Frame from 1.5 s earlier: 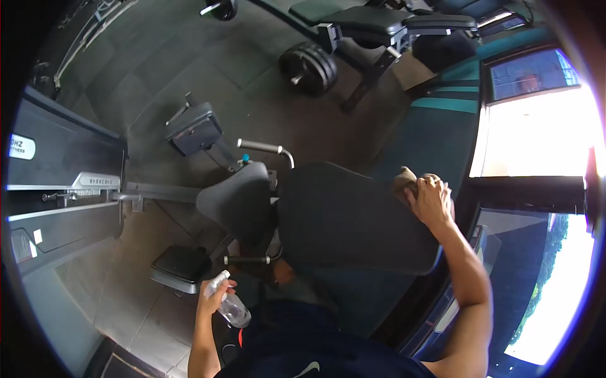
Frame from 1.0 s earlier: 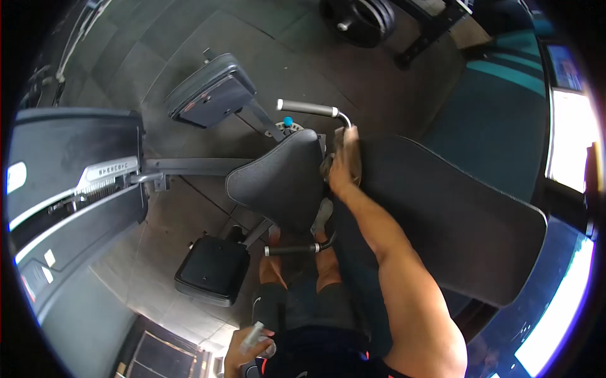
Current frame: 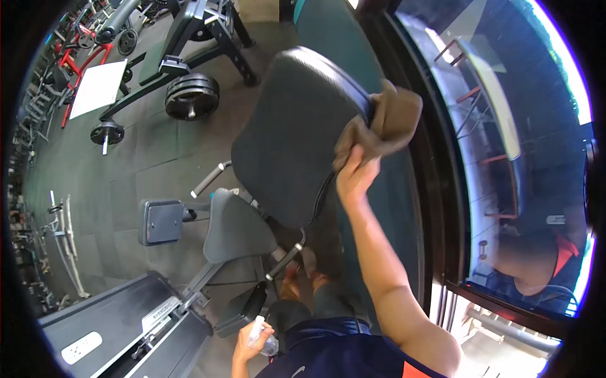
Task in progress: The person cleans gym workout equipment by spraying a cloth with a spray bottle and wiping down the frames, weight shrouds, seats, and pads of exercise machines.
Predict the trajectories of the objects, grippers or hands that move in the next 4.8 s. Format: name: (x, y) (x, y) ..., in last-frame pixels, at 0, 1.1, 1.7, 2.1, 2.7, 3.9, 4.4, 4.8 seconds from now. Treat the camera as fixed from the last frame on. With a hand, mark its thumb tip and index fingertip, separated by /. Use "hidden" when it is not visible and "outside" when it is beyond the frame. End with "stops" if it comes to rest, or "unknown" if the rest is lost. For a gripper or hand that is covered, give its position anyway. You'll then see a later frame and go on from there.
brown cleaning cloth: (383, 125) (219, 206) (214, 207) (272, 242) (294, 251) (273, 293) (238, 307) (221, 313)
clear spray bottle: (264, 340) (267, 355) (264, 357) (264, 358) (263, 356) (279, 359) (247, 343) (245, 341)
left hand: (270, 329)/(267, 329) (271, 351)/(272, 347) (263, 352)/(271, 351) (266, 354)/(273, 354) (266, 351)/(271, 352) (275, 355)/(271, 349) (239, 340)/(222, 335) (245, 339)/(235, 332)
right hand: (350, 149)/(351, 137) (212, 217)/(210, 205) (210, 212)/(209, 204) (264, 236)/(268, 230) (302, 240)/(302, 239) (275, 285)/(277, 281) (242, 307)/(241, 301) (220, 325)/(212, 318)

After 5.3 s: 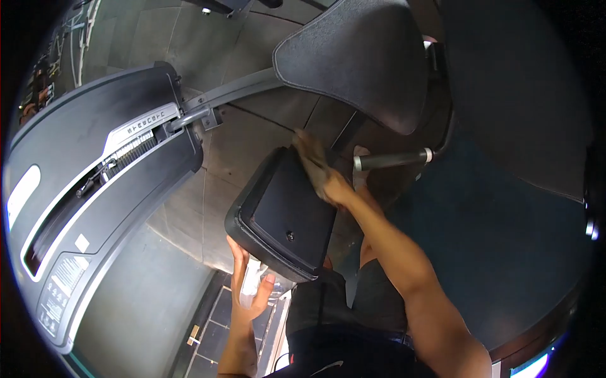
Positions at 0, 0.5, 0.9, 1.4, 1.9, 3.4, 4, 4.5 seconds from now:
brown cleaning cloth: (312, 161) (283, 236) (285, 196) (237, 218) (249, 170) (328, 193) (355, 127) (334, 151)
clear spray bottle: (260, 282) (235, 277) (244, 294) (268, 312) (268, 307) (262, 320) (285, 292) (277, 293)
black rectangular thigh pad: (282, 215) (287, 208) (243, 232) (271, 246) (250, 246) (256, 225) stops
left hand: (271, 275)/(230, 235) (243, 274)/(215, 243) (229, 285)/(205, 257) (261, 305)/(239, 281) (271, 308)/(240, 280) (259, 294)/(246, 289) (261, 296)/(254, 294) (263, 296)/(261, 294)
right hand: (316, 180)/(315, 167) (263, 262)/(249, 229) (276, 226)/(285, 196) (224, 252)/(218, 223) (253, 200)/(254, 182) (334, 189)/(338, 182) (328, 133)/(335, 131) (319, 169)/(332, 154)

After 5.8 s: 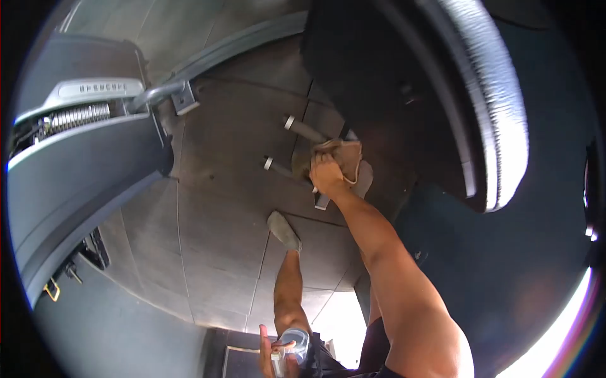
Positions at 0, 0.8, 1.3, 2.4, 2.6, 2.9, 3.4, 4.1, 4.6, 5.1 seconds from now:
clear spray bottle: (290, 350) outside hidden hidden hidden hidden hidden hidden hidden hidden
left hand: (277, 346)/(281, 337) outside unknown

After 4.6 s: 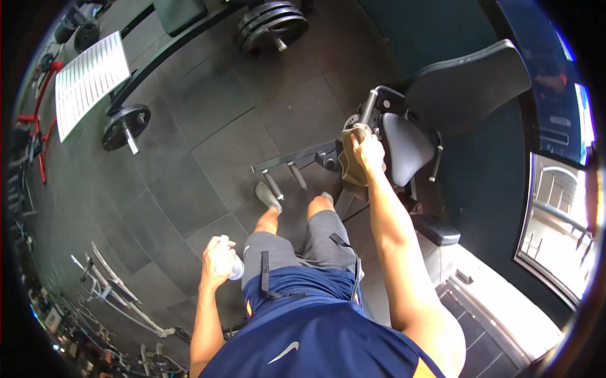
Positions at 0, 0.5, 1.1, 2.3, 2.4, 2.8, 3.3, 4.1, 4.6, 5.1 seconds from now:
brown cleaning cloth: (355, 159) (358, 150) (372, 175) (332, 161) (342, 171) (343, 141) (353, 202) (338, 189) (348, 194) (328, 204)
clear spray bottle: (232, 266) (260, 238) hidden (332, 188) (334, 187) (333, 189) (303, 172) (239, 202) (263, 205) (258, 198)
black rectangular thigh pad: (352, 165) (354, 165) (340, 196) (319, 191) (319, 189) (329, 185) (329, 178) (346, 163) (340, 172) (327, 172)
left hand: (230, 252)/(231, 245) (259, 227)/(261, 220) (356, 199)/(357, 185) (329, 185)/(318, 166) (329, 184)/(321, 164) (328, 182)/(323, 161) (320, 188)/(329, 177) (247, 194)/(251, 181) (272, 197)/(272, 183) (265, 190)/(265, 178)
right hand: (352, 142)/(366, 132) (367, 135)/(370, 136) (383, 178)/(382, 180) (324, 158)/(322, 155) (335, 165)/(333, 162) (334, 149)/(329, 137) (354, 194)/(366, 195) (340, 197)/(344, 191) (361, 193)/(361, 191) (344, 195)/(342, 193)

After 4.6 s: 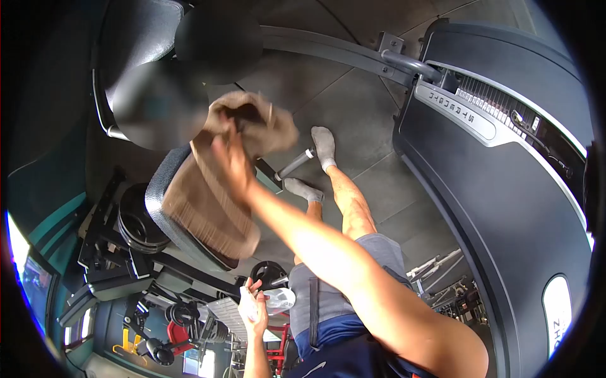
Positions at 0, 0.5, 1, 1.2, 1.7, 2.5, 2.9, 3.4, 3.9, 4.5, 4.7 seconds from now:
brown cleaning cloth: (223, 175) (263, 188) (258, 148) (215, 168) (162, 264) (236, 233) (195, 124) (200, 83) (183, 104) (210, 134) (202, 133)
clear spray bottle: (272, 301) (266, 299) (264, 310) (255, 312) (163, 278) (170, 231) (165, 218) (171, 206) (162, 198) (175, 214) (181, 215)
black rectangular thigh pad: (194, 208) (212, 195) (196, 180) (173, 188) (147, 208) (187, 177) stops
left hand: (261, 293)/(249, 279) (257, 291)/(248, 279) (256, 303)/(246, 292) (251, 308)/(242, 297) (164, 278)/(160, 271) (169, 226)/(168, 222) (170, 210)/(165, 207) (177, 201)/(174, 200) (168, 194)/(164, 192) (180, 218)/(180, 211) (184, 215)/(182, 211)
right hand: (211, 145)/(218, 120) (241, 148)/(244, 143) (226, 144)/(230, 135) (186, 171)/(179, 156) (139, 223)/(126, 213) (214, 217)/(223, 203) (182, 123)/(176, 115) (201, 82)/(207, 76) (178, 104)/(173, 92) (204, 132)/(203, 123) (206, 138)/(204, 132)

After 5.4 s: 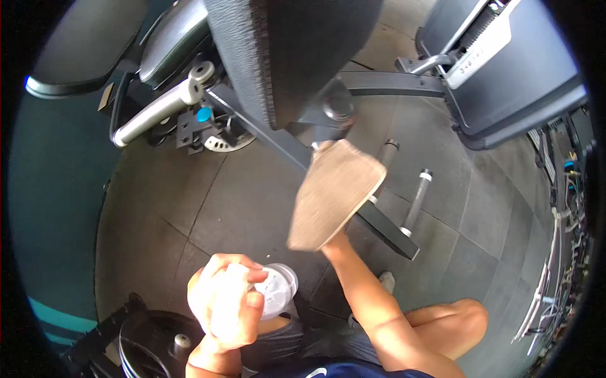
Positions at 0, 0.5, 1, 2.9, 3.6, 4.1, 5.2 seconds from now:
brown cleaning cloth: (333, 194) (264, 138) (333, 176) (281, 180) (283, 163) (360, 149) (173, 154)
clear spray bottle: (265, 293) (239, 283) (262, 282) (258, 312) (252, 291) (262, 310) (152, 253)
left hand: (258, 294)/(257, 274) (232, 286)/(228, 270) (234, 293)/(239, 272) (291, 310)/(276, 292) (274, 282)/(264, 265) (286, 303)/(276, 282) (160, 244)/(144, 224)
right hand: (300, 187)/(309, 161) (275, 149)/(271, 123) (348, 208)/(348, 182) (290, 180)/(301, 154) (302, 176)/(288, 155) (356, 135)/(356, 127) (177, 147)/(180, 141)

